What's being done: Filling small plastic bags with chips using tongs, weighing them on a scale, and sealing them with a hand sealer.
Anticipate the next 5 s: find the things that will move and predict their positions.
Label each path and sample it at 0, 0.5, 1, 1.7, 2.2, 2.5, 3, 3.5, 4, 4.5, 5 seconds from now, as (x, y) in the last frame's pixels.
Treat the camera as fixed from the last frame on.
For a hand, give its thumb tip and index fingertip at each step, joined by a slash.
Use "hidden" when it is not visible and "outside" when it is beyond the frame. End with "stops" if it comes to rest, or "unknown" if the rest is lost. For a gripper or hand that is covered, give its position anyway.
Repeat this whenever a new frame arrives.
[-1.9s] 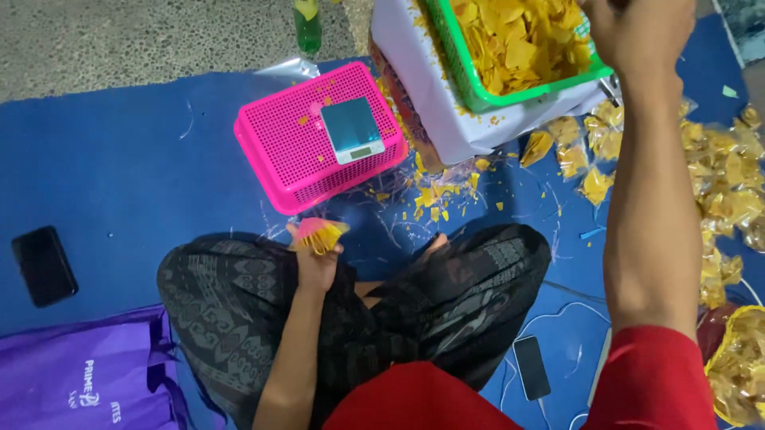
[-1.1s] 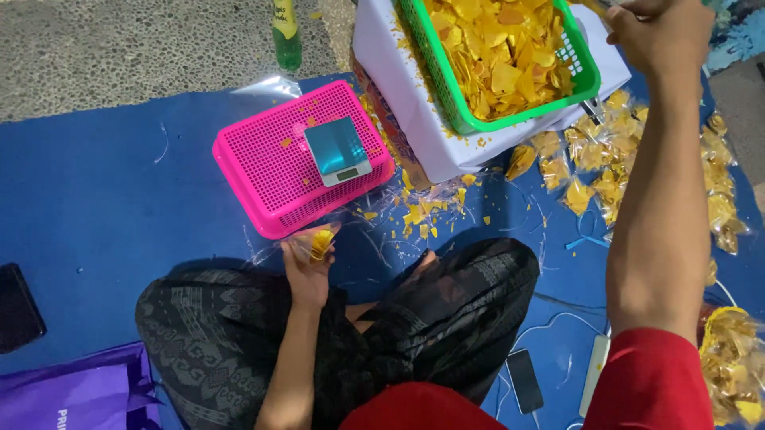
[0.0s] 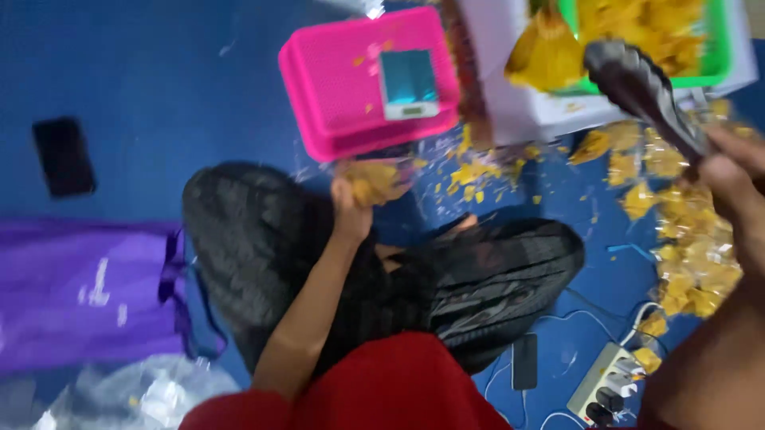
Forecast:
metal tongs: (651, 102) (554, 199) (542, 202) (527, 224) (526, 252) (526, 258) (513, 237) (527, 229) (532, 201) (506, 200) (520, 205)
small clear plastic bag of chips: (373, 179) (390, 193) (402, 202) (415, 206) (401, 210) (403, 220) (413, 216) (418, 213) (405, 194) (412, 192) (405, 195)
large yellow chip: (545, 55) (441, 173) (436, 182) (416, 206) (413, 218) (417, 233) (431, 223) (437, 226) (447, 198) (444, 186) (429, 189)
left hand: (344, 180)/(355, 163) (350, 191)/(385, 181) (361, 185)/(404, 182) (374, 187)/(412, 180) (365, 199)/(394, 182) (378, 213)/(397, 182) (400, 232)/(396, 185) (408, 225)/(394, 184) (403, 208)/(385, 175) (400, 211)/(392, 179) (403, 213)/(384, 177)
right hand: (719, 168)/(712, 129) (589, 232)/(582, 193) (571, 230)/(568, 194) (558, 250)/(557, 210) (580, 292)/(561, 232) (590, 296)/(566, 243) (535, 264)/(538, 217) (546, 247)/(541, 216) (563, 231)/(560, 201) (534, 231)/(539, 197) (547, 239)/(545, 200)

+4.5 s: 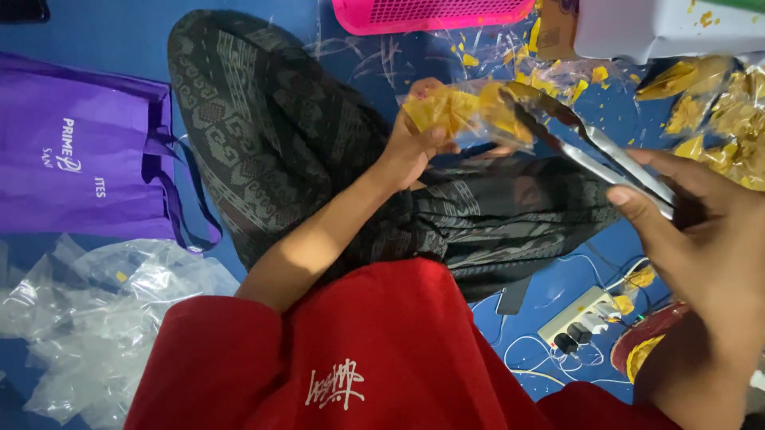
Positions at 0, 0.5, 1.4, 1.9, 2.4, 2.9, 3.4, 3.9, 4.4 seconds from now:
metal tongs: (592, 149) (606, 158) (672, 144) (620, 163) (582, 128) (571, 91) (521, 102) (524, 125) (519, 151)
small clear plastic bag of chips: (460, 113) (453, 115) (452, 113) (456, 125) (436, 103) (436, 90) (443, 113) (436, 101) (421, 92)
large yellow chip: (502, 113) (486, 114) (484, 109) (490, 126) (486, 88) (570, 13) (515, 41) (499, 66) (464, 87)
left hand: (442, 134)/(436, 90) (445, 138)/(431, 86) (442, 140)/(425, 83) (444, 156)/(434, 93) (428, 127)/(422, 70) (410, 105)/(418, 85) (401, 107)/(449, 111) (393, 98)/(439, 105) (394, 105)/(429, 81)
right hand: (618, 194)/(636, 154) (629, 207)/(640, 159) (715, 209)/(709, 172) (644, 200)/(647, 152) (612, 171)/(625, 123) (561, 164)/(563, 129) (512, 161)/(511, 120) (522, 176)/(529, 137) (529, 192)/(544, 161)

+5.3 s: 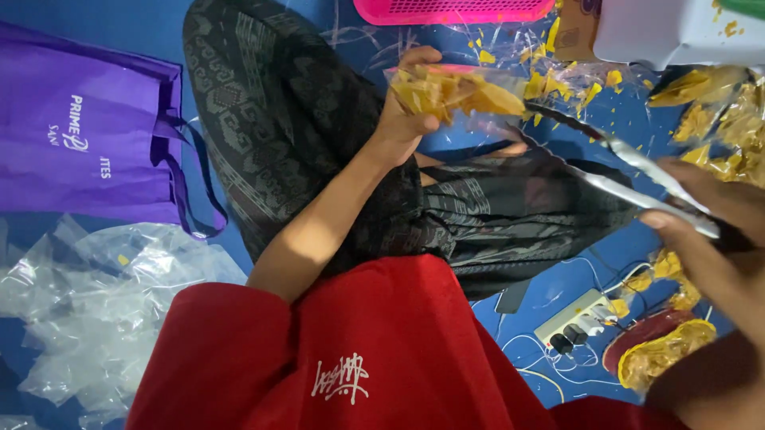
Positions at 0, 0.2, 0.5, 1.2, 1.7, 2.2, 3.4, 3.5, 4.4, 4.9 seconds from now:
metal tongs: (616, 167) (633, 158) (627, 165) (621, 161) (597, 185) (623, 190) (617, 176) (616, 174) (564, 185) (576, 185)
small clear plastic bag of chips: (452, 96) (456, 101) (461, 109) (453, 98) (441, 96) (456, 113) (485, 130) (484, 131) (481, 159) (482, 149)
large yellow chip: (493, 98) (503, 108) (508, 126) (508, 89) (488, 125) (515, 118) (518, 129) (516, 129) hidden hidden
left hand: (441, 128)/(435, 60) (451, 135)/(442, 65) (460, 144)/(451, 72) (449, 135)/(428, 65) (448, 136)/(424, 63) (448, 147)/(439, 65) (439, 90)/(479, 127) (442, 91)/(481, 132) (458, 110)/(488, 116) (447, 98)/(481, 108)
right hand: (644, 211)/(646, 162) (665, 202)/(673, 161) (667, 209)/(672, 156) (642, 200)/(645, 161) (621, 223)/(617, 183) (640, 227)/(644, 185) (680, 230)/(674, 192) (678, 227)/(670, 196) (599, 225)/(598, 175) (623, 184)/(593, 210)

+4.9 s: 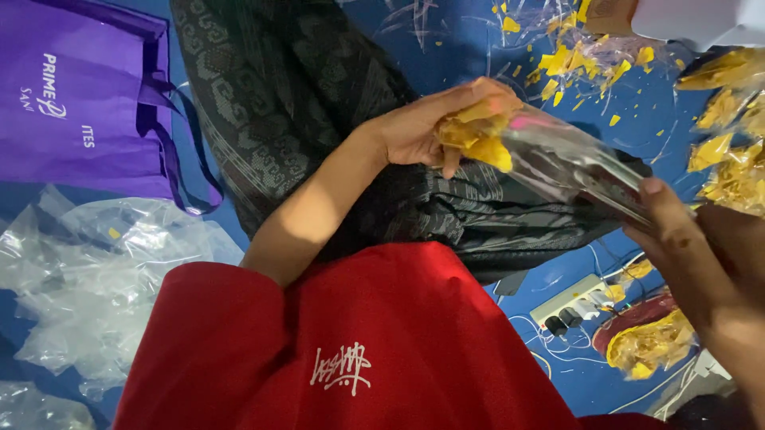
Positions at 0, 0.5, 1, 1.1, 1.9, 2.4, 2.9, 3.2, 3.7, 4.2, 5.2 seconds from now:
metal tongs: (604, 185) (585, 177) (656, 127) (688, 106) (470, 9) (456, 18) outside outside outside outside outside
small clear plastic bag of chips: (504, 143) (496, 141) (441, 46) (392, 9) outside outside outside outside (352, 15) (435, 130) outside
left hand: (470, 87)/(506, 98) (467, 89)/(495, 116) (391, 31)/(433, 44) (341, 20)/(388, 5) outside outside outside (322, 10)/outside (318, 44)/(339, 3) (388, 166)/(444, 76) outside
right hand: (658, 187)/(619, 213) (632, 209)/(629, 168) (671, 196)/(729, 114) (662, 146)/outside (512, 3)/outside (481, 13)/(503, 4) (471, 41)/(482, 5) (490, 44)/(488, 19) (557, 82)/(547, 51) (691, 114)/(669, 53) outside

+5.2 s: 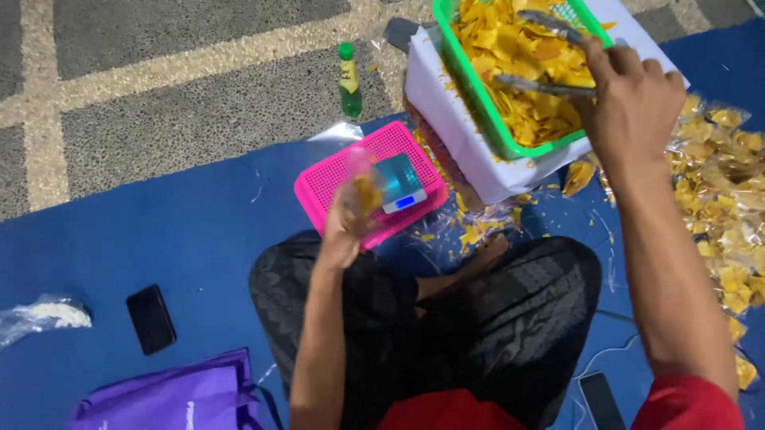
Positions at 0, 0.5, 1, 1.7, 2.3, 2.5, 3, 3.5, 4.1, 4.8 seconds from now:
metal tongs: (559, 60) (565, 43) (545, 56) (543, 72) (585, 107) (578, 186) (483, 217) (433, 200) (413, 203) (400, 211)
small clear plastic bag of chips: (363, 191) (353, 192) (349, 195) (370, 187) (384, 203) (385, 210) (399, 217) (391, 207) stops
flat yellow chip: hidden hidden hidden hidden (479, 92) (459, 190) (414, 221) (383, 204) hidden hidden
left hand: (372, 220)/(361, 179) (370, 211)/(356, 192) (363, 209)/(351, 193) (380, 210)/(370, 191) (388, 224)/(375, 194) (388, 226)/(375, 193) (395, 230)/(380, 198) (392, 226)/(373, 195) (396, 228)/(376, 194) (399, 231)/(377, 195)
right hand: (573, 89)/(589, 34) (589, 61)/(588, 22) (557, 70)/(565, 36) (560, 91)/(571, 58) (616, 138)/(599, 120) (618, 215)/(612, 173) (527, 231)/(508, 196) (492, 206)/(462, 177) (466, 194)/(460, 197) (441, 201)/(442, 205)

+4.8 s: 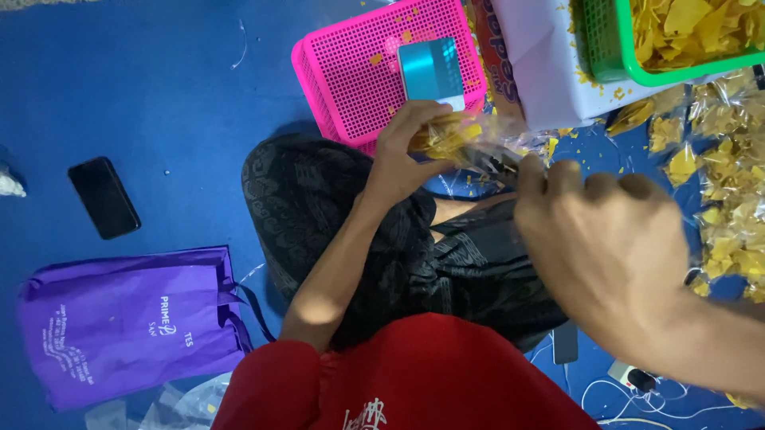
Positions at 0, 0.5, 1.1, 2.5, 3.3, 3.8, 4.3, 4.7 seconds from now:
metal tongs: (502, 161) (517, 167) (506, 166) outside outside outside outside outside
small clear plastic bag of chips: (460, 139) (459, 140) (446, 138) (417, 125) stops
left hand: (458, 164)/(449, 109) (458, 168)/(451, 116) (463, 165)/(448, 114) (419, 145)/(415, 108) (419, 150)/(414, 115) (422, 151)/(419, 118) stops
right hand: (577, 171)/(574, 176) (601, 202)/(576, 138) (591, 195)/(561, 135) outside outside outside outside outside

